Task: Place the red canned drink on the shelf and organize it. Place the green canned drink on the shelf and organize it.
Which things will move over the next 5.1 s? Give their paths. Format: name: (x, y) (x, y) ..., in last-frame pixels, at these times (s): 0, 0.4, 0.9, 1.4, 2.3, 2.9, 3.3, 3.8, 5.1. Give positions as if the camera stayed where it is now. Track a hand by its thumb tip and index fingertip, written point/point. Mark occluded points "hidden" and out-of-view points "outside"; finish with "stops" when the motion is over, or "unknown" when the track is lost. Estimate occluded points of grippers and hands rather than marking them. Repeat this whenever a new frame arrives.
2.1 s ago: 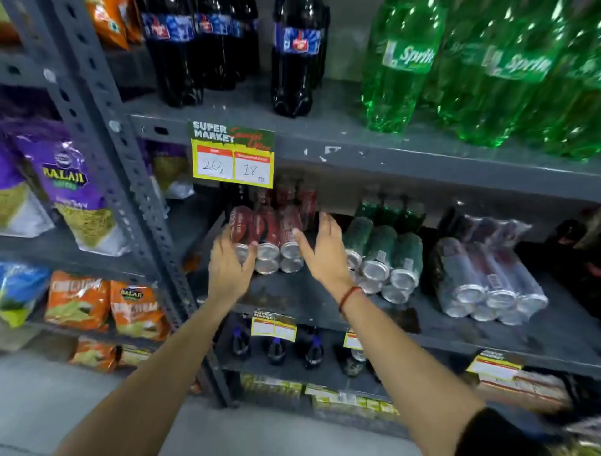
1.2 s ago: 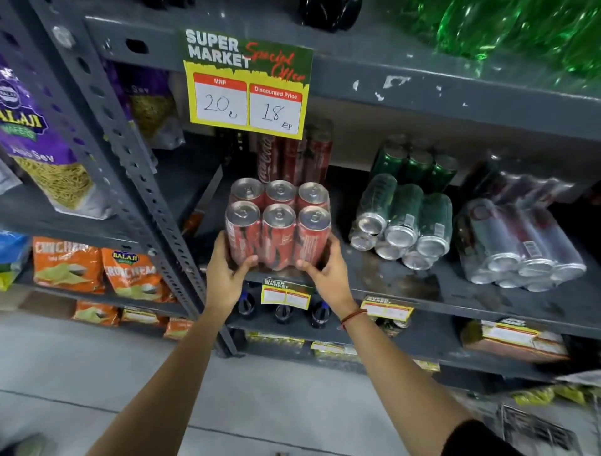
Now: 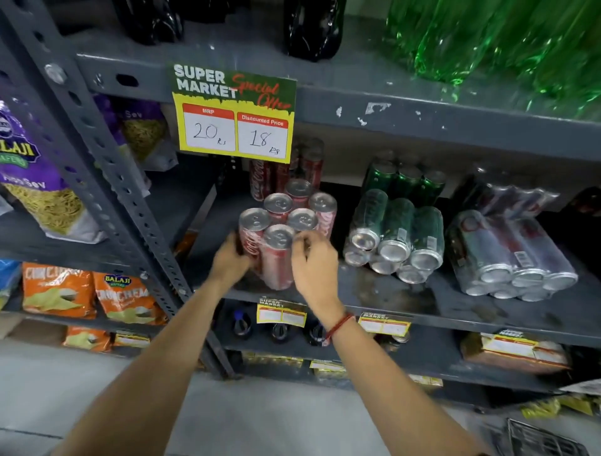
red Coca-Cola six-pack of cans: (285, 232) (281, 230) (272, 231) (249, 232) stops
green Sprite six-pack of cans: (395, 235) (395, 235) (395, 235) (395, 235) (395, 251) (404, 249) (403, 248) (412, 245) (406, 241)
left hand: (257, 257)/(245, 232) (280, 272)/(250, 245) (252, 264)/(233, 236) (272, 266)/(261, 250) (381, 258)/(349, 233) (417, 309)/(385, 281) (436, 283)/(393, 262) (356, 231)/(360, 238) (453, 259)/(444, 232)
right hand: (299, 238)/(294, 243) (313, 240)/(322, 202) (284, 254)/(313, 223) (343, 228)/(359, 212) (411, 267)/(429, 244) (463, 226)/(465, 213) (434, 203)/(418, 206) (451, 249)/(429, 263) (525, 208)/(514, 210)

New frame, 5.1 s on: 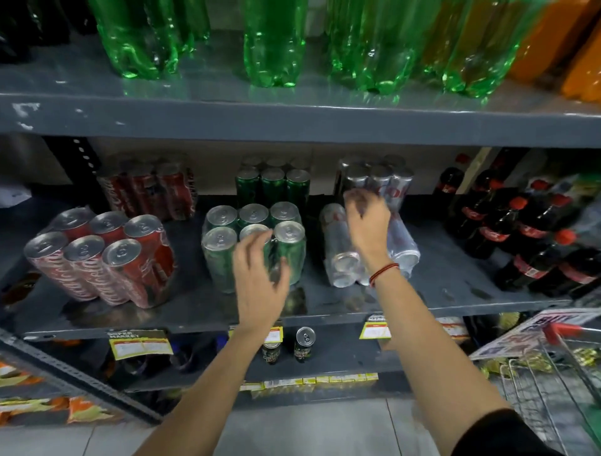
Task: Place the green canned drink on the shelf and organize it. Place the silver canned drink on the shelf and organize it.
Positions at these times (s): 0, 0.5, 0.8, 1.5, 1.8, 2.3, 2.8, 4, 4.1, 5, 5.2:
silver Diet Coke six-pack of cans: (368, 244) (363, 246) (366, 244) (380, 240) (380, 239) (378, 237) (372, 236) (382, 240) (388, 242) (404, 262) (404, 261)
left hand: (281, 256)/(268, 231) (352, 225)/(331, 232) (353, 231)/(337, 225) (354, 264)/(323, 244) (405, 272)/(367, 256) (335, 216)/(351, 227) (411, 282)/(355, 255) (375, 276)/(351, 263) (380, 278)/(356, 267) (391, 309)/(367, 288) (392, 308)/(370, 286)
right hand: (348, 195)/(346, 199) (384, 222)/(402, 233) (391, 230)/(395, 236) (429, 243)/(431, 237) (425, 190)/(404, 202) (420, 246)/(402, 249) (415, 197)/(397, 207) (401, 277)/(412, 257) (406, 281)/(418, 261) (429, 306)/(440, 277) (429, 306)/(439, 275)

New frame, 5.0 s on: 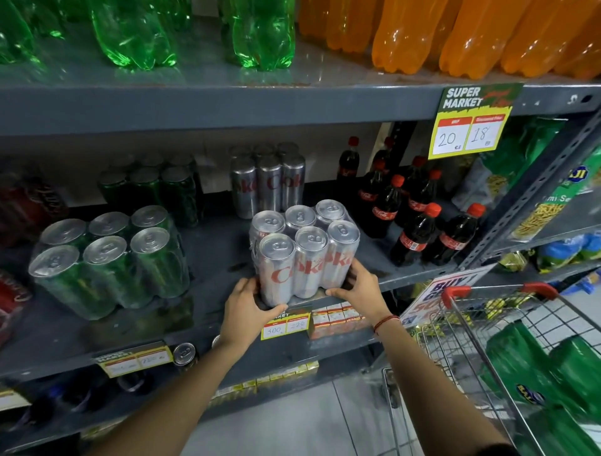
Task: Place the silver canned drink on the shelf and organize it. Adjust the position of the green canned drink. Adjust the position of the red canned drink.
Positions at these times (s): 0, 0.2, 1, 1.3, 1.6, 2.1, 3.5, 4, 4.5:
red Coca-Cola six-pack of cans: (9, 303) (9, 303) (9, 303) (9, 303) (9, 303) (9, 303) (9, 303) (9, 303) (8, 285)
green Sprite six-pack of cans: (113, 260) (113, 260) (113, 260) (120, 258) (126, 258) (136, 273) (125, 286) stops
silver Diet Coke six-pack of cans: (304, 252) (304, 251) (324, 246) stops
left hand: (286, 304)/(262, 286) (286, 303)/(264, 284) (103, 314)/(96, 309) (98, 314)/(52, 293) (119, 315)/(85, 286) (123, 333)/(95, 299) (93, 348)/(65, 310) outside outside
right hand: (326, 293)/(335, 263) (325, 294)/(334, 260) (221, 303)/(224, 298) (138, 293)/(185, 251) (156, 299)/(178, 260) (167, 317)/(193, 279) (163, 338)/(202, 308) outside outside

